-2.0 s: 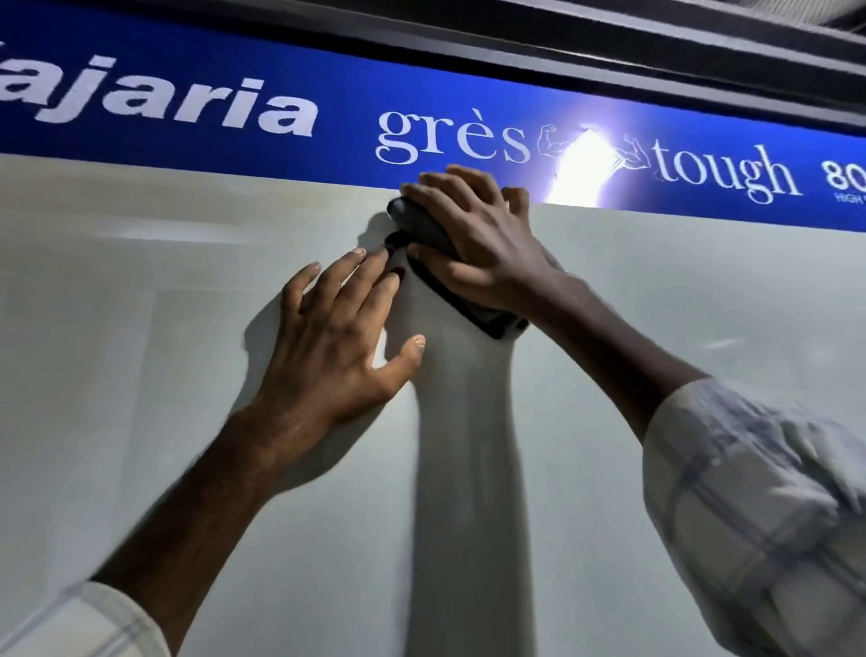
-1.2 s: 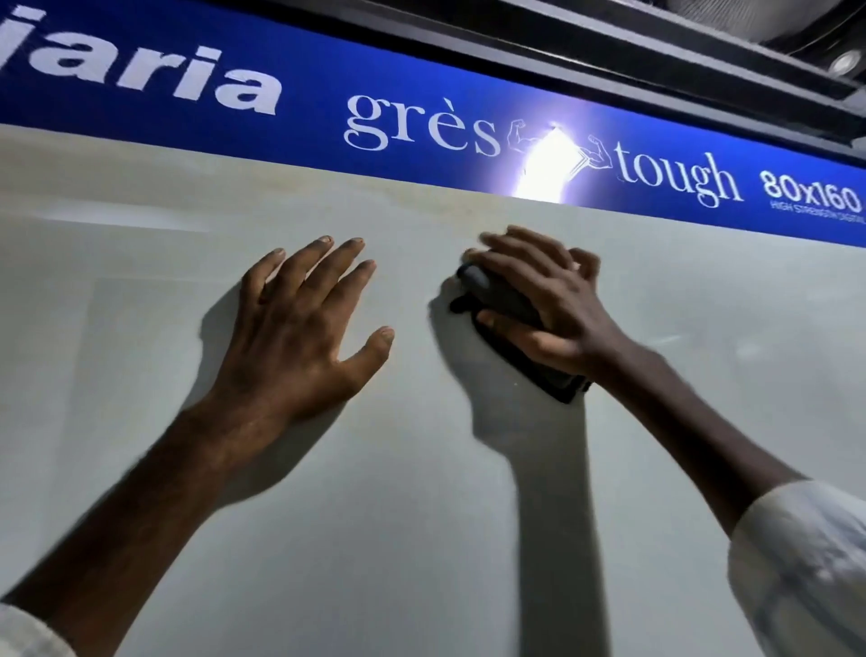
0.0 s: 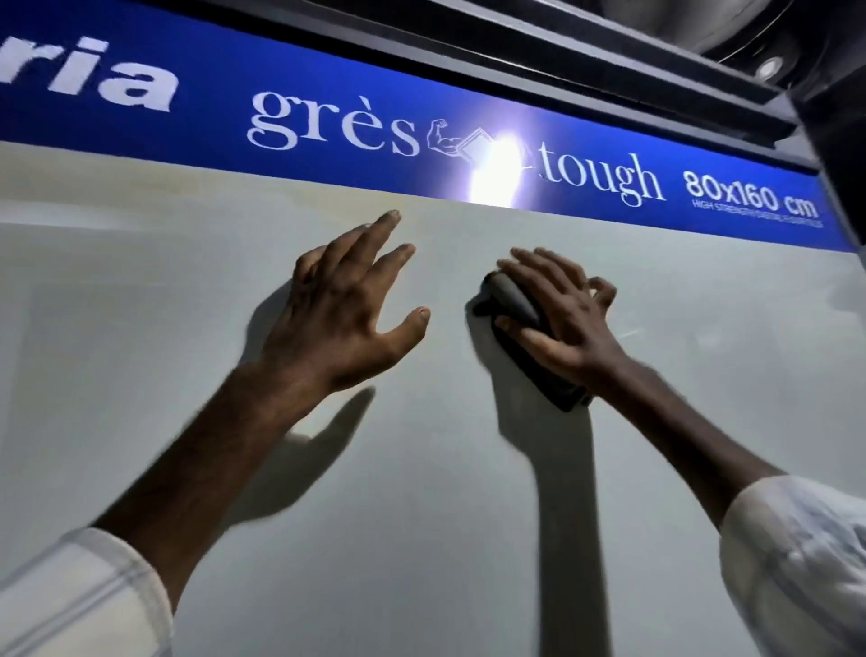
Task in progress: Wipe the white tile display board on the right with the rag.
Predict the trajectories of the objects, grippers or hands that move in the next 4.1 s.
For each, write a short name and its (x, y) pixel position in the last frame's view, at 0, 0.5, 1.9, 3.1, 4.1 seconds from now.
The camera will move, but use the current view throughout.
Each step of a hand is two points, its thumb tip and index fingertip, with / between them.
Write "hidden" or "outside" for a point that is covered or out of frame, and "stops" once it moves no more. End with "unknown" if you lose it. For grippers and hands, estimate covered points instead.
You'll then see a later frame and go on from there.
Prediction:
folded grey rag with black trim: (539, 336) (519, 314) (626, 319) (575, 538) outside
left hand: (421, 311)/(405, 252) (461, 322)/(435, 278) (474, 471)/(456, 404) (467, 641)/(447, 556) outside
right hand: (504, 319)/(506, 262) (498, 304)/(479, 246) (592, 305)/(590, 253) (539, 579)/(531, 499) outside

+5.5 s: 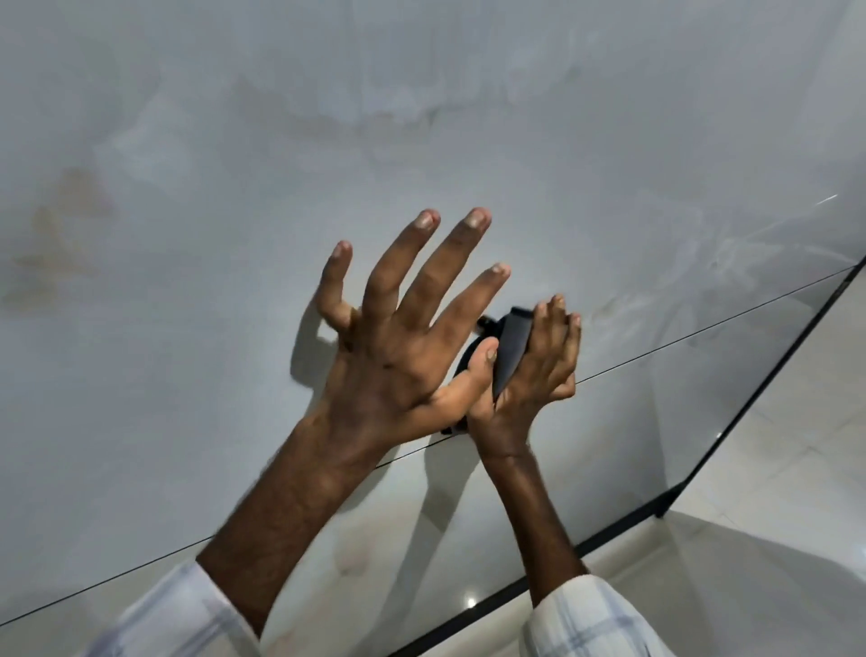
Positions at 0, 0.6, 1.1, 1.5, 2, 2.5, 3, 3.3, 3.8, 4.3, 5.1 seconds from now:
folded grey rag with black trim: (503, 363) (552, 321) (711, 122) (730, 90) outside outside outside outside outside hidden hidden
left hand: (481, 325)/(482, 255) (497, 231)/(480, 146) (528, 108)/outside (509, 18)/outside outside outside unknown
right hand: (497, 340)/(543, 303) (523, 336)/(544, 271) (688, 75)/outside (731, 38)/outside outside outside unknown

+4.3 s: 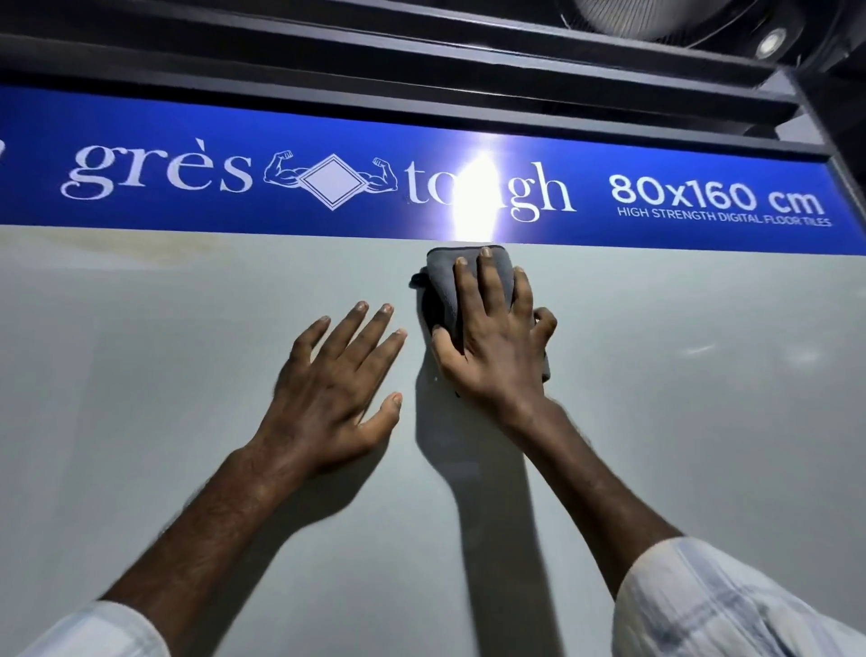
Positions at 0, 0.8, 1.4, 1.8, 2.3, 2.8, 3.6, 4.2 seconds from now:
folded grey rag with black trim: (479, 314) (525, 276) (479, 301) (554, 290) (575, 303) (567, 425) (634, 568) outside
left hand: (388, 389)/(389, 330) (390, 392)/(390, 330) (395, 395)/(387, 329) (418, 400)/(409, 337) (493, 453)/(476, 386) (493, 532)/(469, 456) outside outside
right hand: (442, 328)/(464, 264) (488, 277)/(516, 229) (448, 321)/(457, 259) (518, 291)/(537, 238) (552, 338)/(547, 274) (549, 465)/(539, 390) (605, 601)/(624, 516) outside

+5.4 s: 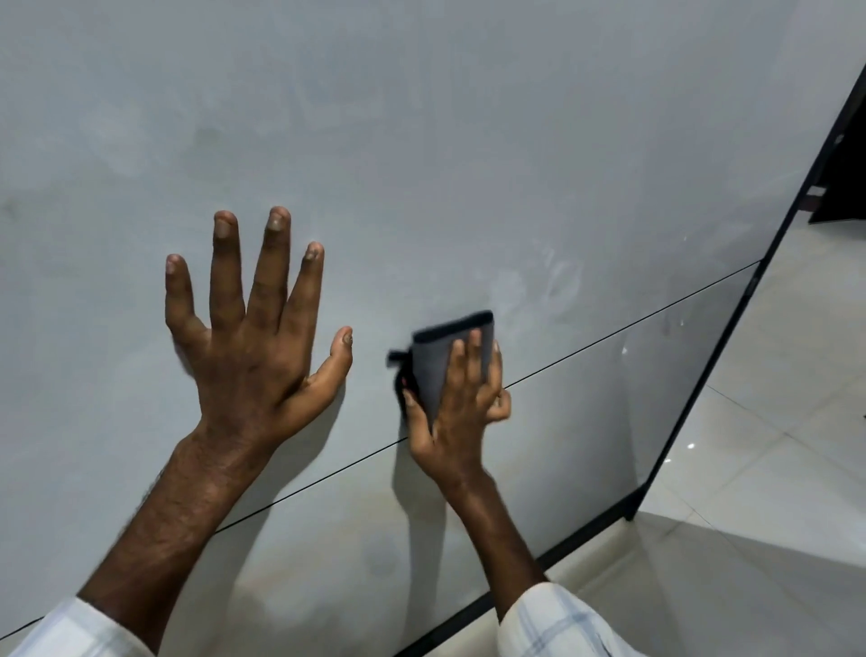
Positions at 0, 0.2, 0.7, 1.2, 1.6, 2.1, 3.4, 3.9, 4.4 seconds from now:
folded grey rag with black trim: (451, 375) (547, 343) (558, 341) (582, 252) (604, 90) outside outside hidden hidden
left hand: (330, 315)/(293, 235) (395, 336)/(391, 260) (411, 295)/(401, 241) (441, 188)/(426, 100) (451, 142)/(428, 89) outside outside outside outside
right hand: (410, 384)/(461, 336) (523, 333)/(582, 310) (540, 318)/(594, 286) (536, 260)/(597, 195) (561, 124)/(616, 14) outside unknown

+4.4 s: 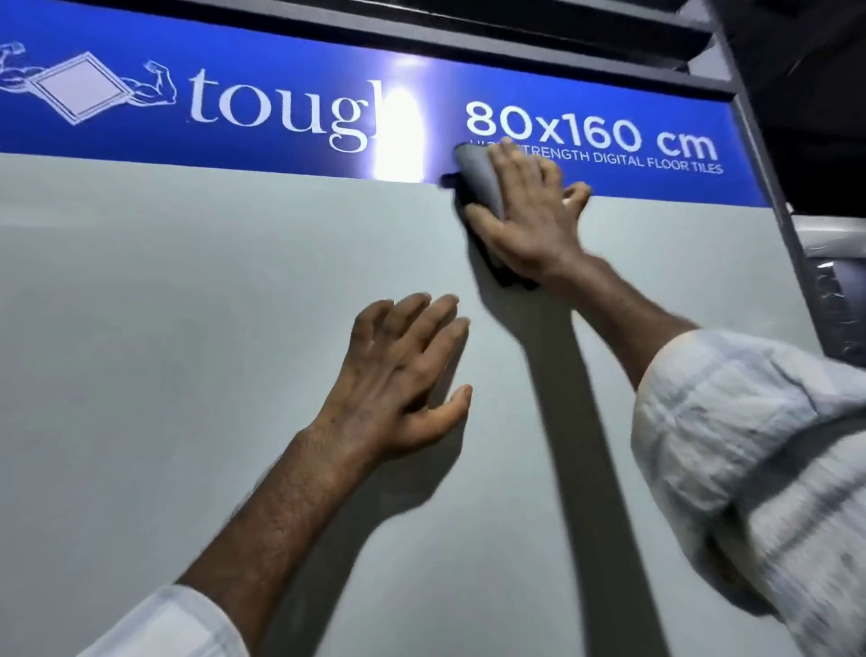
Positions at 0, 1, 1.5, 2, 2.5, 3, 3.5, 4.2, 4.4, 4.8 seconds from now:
folded grey rag with black trim: (507, 213) (625, 280) (601, 397) (609, 508) (601, 532) (626, 544) (690, 610) outside outside outside
left hand: (457, 388)/(445, 323) (493, 439)/(481, 367) (500, 517)/(488, 432) (508, 618)/(495, 519) outside/(497, 577) outside/(500, 621) outside outside outside outside
right hand: (470, 203)/(496, 148) (595, 284)/(605, 215) (591, 412)/(586, 336) (599, 542)/(586, 458) (593, 596)/(593, 502) (595, 575)/(616, 480) (640, 636)/(673, 551) outside outside outside

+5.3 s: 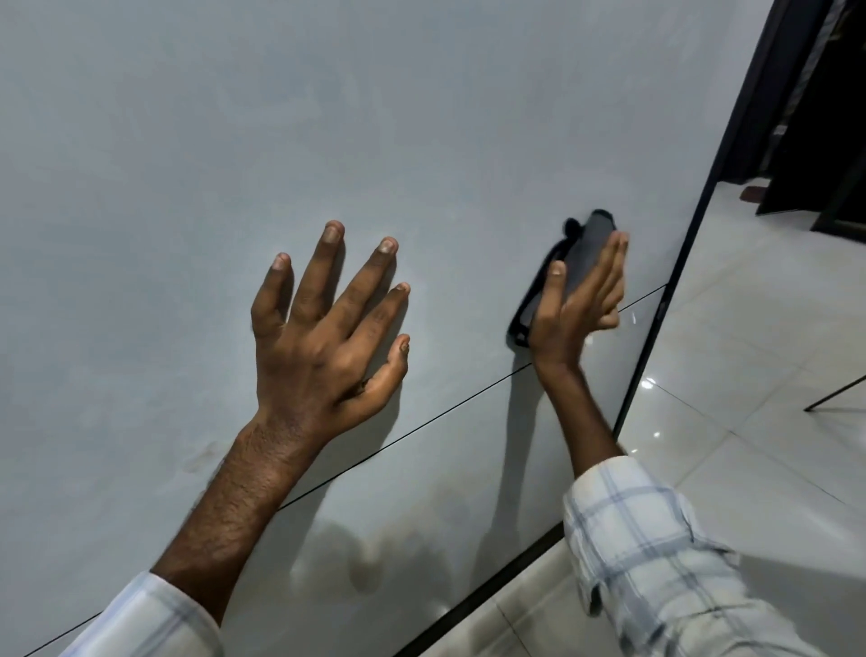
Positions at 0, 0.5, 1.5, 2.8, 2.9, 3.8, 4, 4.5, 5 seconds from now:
folded grey rag with black trim: (568, 280) (580, 320) (570, 248) (638, 49) outside outside outside outside outside
left hand: (391, 322)/(386, 278) (396, 310)/(389, 265) (494, 122)/(473, 51) outside outside outside outside outside outside
right hand: (547, 266)/(599, 242) (570, 302)/(614, 277) (554, 275)/(543, 214) (597, 54)/outside outside outside outside outside unknown

